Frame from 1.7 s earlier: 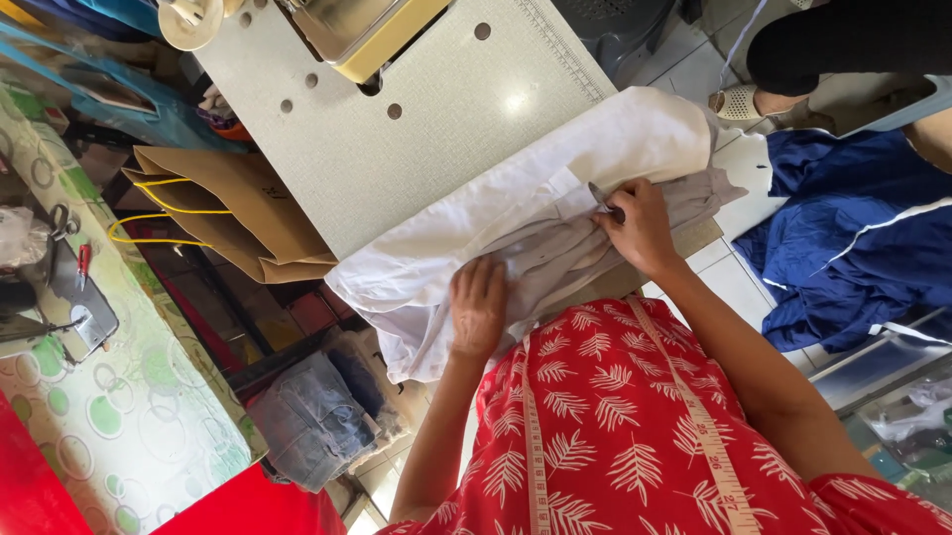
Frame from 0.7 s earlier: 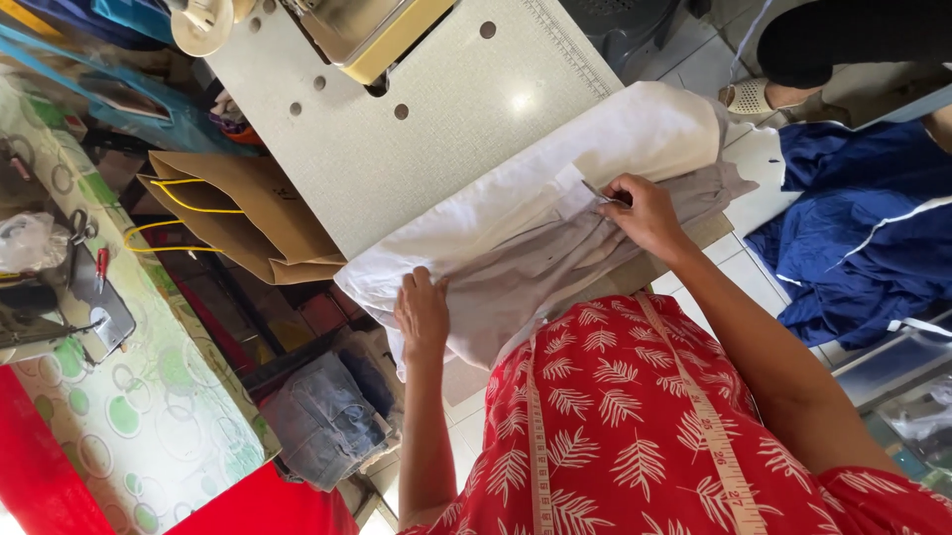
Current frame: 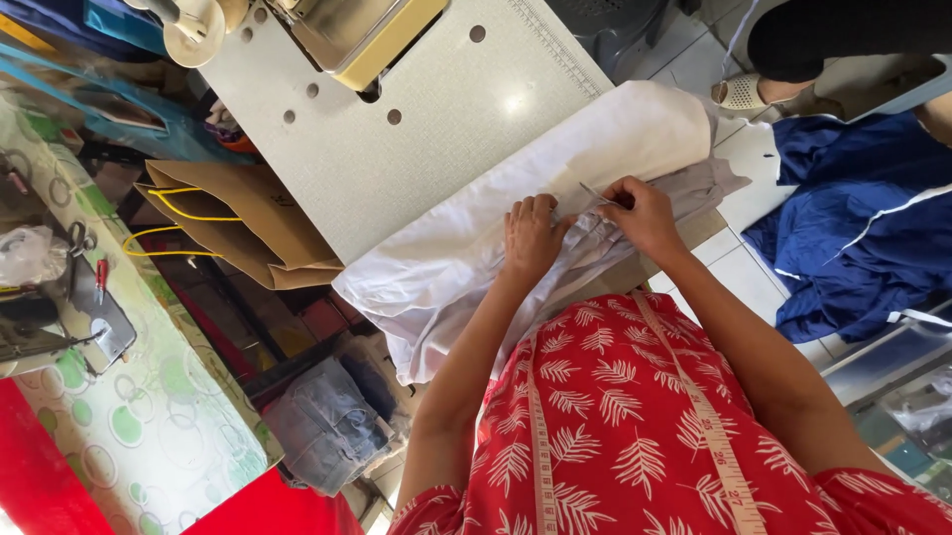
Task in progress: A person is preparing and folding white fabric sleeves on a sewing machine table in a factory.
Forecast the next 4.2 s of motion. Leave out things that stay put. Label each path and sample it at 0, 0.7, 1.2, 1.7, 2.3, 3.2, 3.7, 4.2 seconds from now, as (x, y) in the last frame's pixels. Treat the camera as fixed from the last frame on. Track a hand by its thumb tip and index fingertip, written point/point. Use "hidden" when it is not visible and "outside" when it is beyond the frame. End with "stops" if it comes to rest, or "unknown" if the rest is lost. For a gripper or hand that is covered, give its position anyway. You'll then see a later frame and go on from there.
white long-sleeved shirt fabric: (531, 229) (529, 229) (532, 232) (526, 234) (511, 249) (468, 267) (455, 255) (475, 240)
left hand: (575, 219)/(552, 207) (589, 258)/(588, 221) (587, 270)/(586, 228) (445, 314)/(432, 308) (404, 331)/(405, 329) (339, 232)/(336, 235) (325, 236)/(316, 243) (335, 225)/(335, 228)
right hand: (598, 211)/(604, 198) (599, 207)/(608, 193) (584, 216)/(599, 188) (584, 218)/(600, 196) (584, 217)/(596, 197) (577, 105)/(584, 70) (483, 44)/outside (478, 20)/outside

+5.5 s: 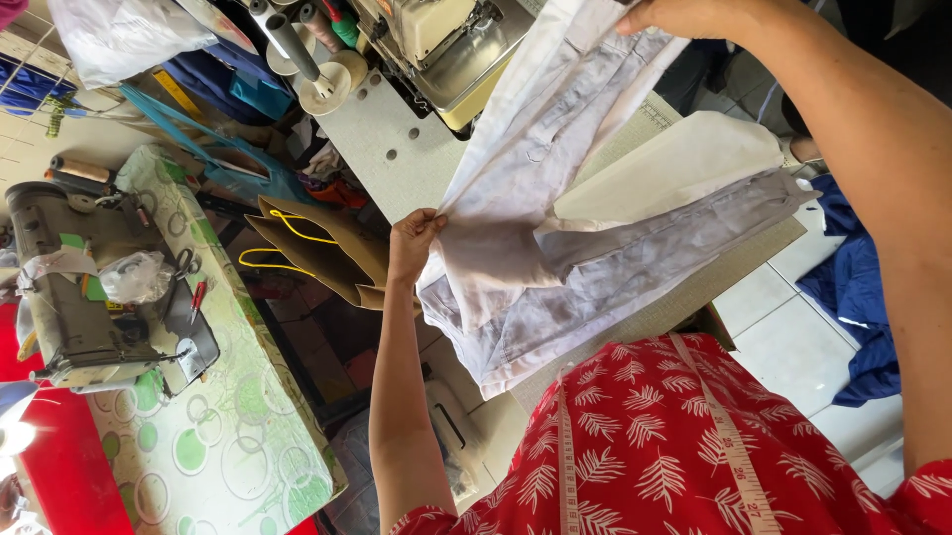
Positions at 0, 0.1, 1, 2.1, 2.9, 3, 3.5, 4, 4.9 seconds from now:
left hand: (445, 221)/(446, 218) (449, 223)/(450, 219) (472, 217)/(471, 219) (452, 215)/(447, 217) (459, 260)/(452, 261) (458, 266)/(453, 267) (459, 280)/(456, 281) (465, 278)/(466, 282) (450, 270)/(447, 272)

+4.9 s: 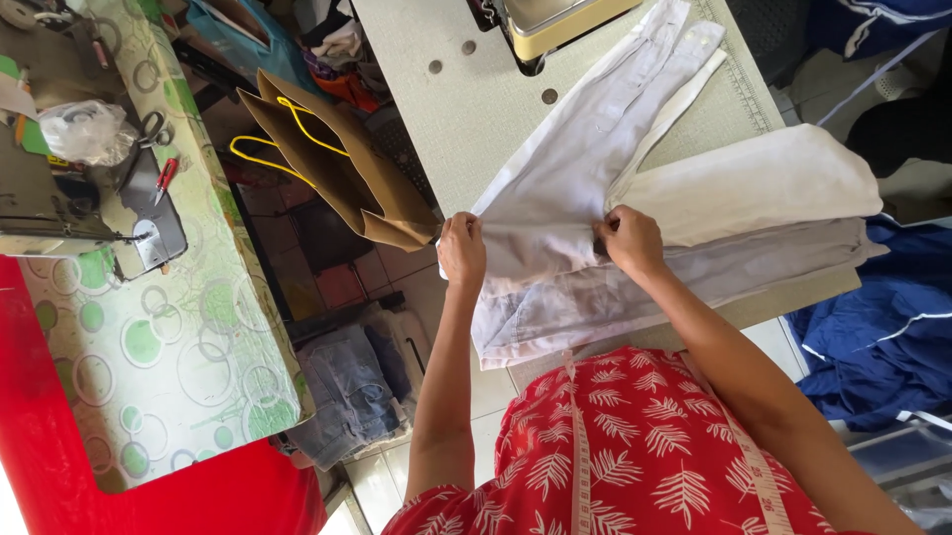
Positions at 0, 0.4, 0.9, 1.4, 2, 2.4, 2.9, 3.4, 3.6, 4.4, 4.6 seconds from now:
left hand: (478, 224)/(475, 225) (481, 227)/(474, 229) (488, 212)/(482, 216) (508, 221)/(509, 212) (528, 247)/(488, 210) (488, 251)/(455, 227) (468, 311)/(468, 305) (506, 286)/(488, 274) (505, 289)/(483, 272) (514, 181)/(515, 172) (547, 156)/(536, 137)
right hand: (594, 224)/(605, 224) (594, 228)/(607, 225) (590, 225)/(604, 228) (606, 234)/(607, 221) (591, 255)/(577, 230) (604, 254)/(580, 233) (659, 290)/(642, 271) (652, 309)/(636, 281) (657, 307)/(637, 284) (662, 293)/(649, 273) (677, 279)/(669, 259)

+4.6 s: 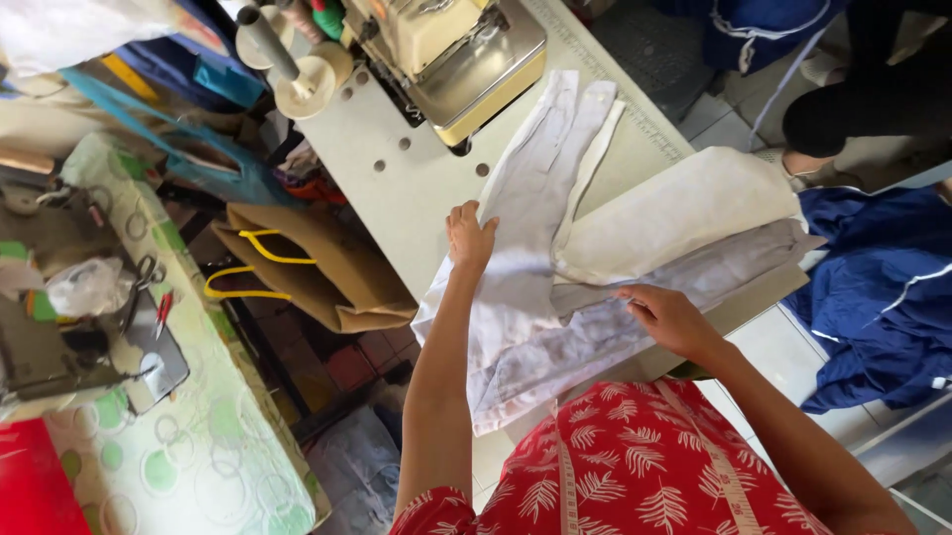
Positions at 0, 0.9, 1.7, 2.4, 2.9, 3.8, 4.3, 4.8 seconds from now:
white long-sleeved shirt fabric: (580, 267) (573, 253) (570, 251) (567, 257) (566, 258) (567, 257) (584, 258) (581, 317)
left hand: (491, 222)/(477, 208) (527, 259)/(521, 252) (457, 321)/(457, 322) (450, 288)/(442, 286) (448, 288)/(443, 290) (453, 289)/(446, 289) (447, 283)/(442, 285) (436, 358)/(455, 349)
right hand: (626, 312)/(615, 295) (618, 156)/(607, 147) (653, 63)/(653, 61) (580, 104)/(568, 97) (574, 104)/(560, 97) (566, 110)/(553, 91) (605, 105)/(598, 100) (723, 475)/(698, 452)

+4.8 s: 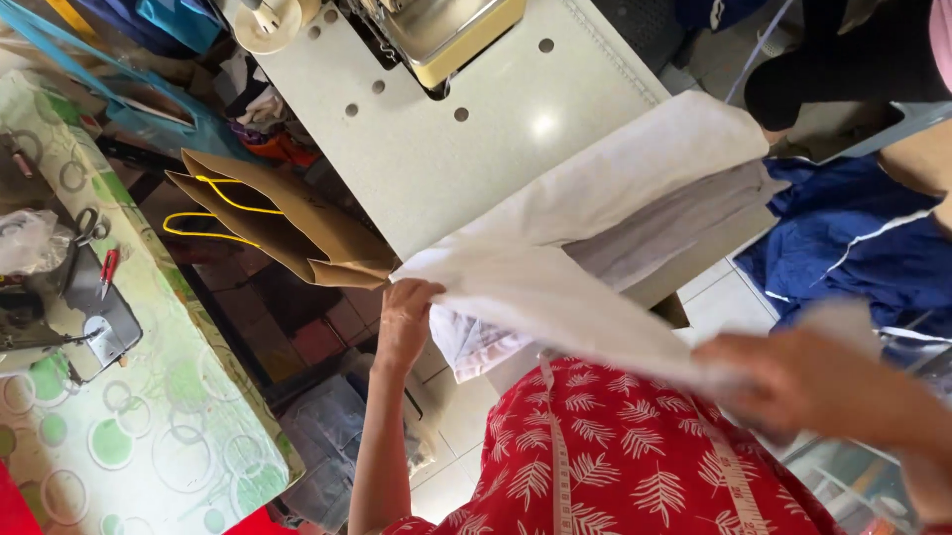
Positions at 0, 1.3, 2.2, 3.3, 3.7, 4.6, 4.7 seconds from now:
white long-sleeved shirt fabric: (573, 245) (579, 238) (600, 218) stops
left hand: (421, 300)/(441, 289) (456, 261)/(445, 264) (581, 250)/(561, 205) (450, 304)/(402, 305) (439, 319)/(438, 327) (516, 273)/(478, 244) (515, 273)/(477, 244)
right hand: (715, 381)/(689, 365) (659, 159)/(657, 132) (786, 96)/(780, 78) (700, 160)/(719, 122) (567, 276)/(560, 239) (564, 285)/(547, 254) (564, 284)/(548, 254)

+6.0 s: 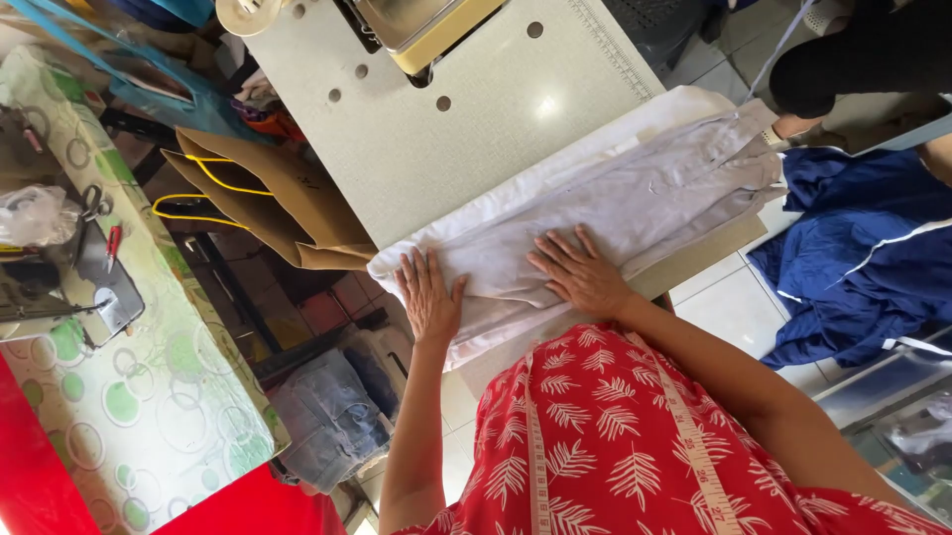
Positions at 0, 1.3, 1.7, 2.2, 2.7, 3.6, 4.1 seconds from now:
white long-sleeved shirt fabric: (573, 220) (580, 227) (573, 215) (567, 225) (565, 230) (555, 228) (556, 231)
left hand: (466, 276)/(430, 248) (600, 178)/(595, 166) (605, 166)/(601, 164) (581, 212)/(575, 209) (527, 211)/(520, 212) (460, 248)/(456, 244) (460, 258)/(456, 249)
right hand: (547, 284)/(529, 253) (700, 209)/(702, 215) (701, 202)/(711, 212) (703, 200)/(687, 211) (714, 142)/(718, 132) (659, 236)/(676, 225) (617, 186)/(608, 143)

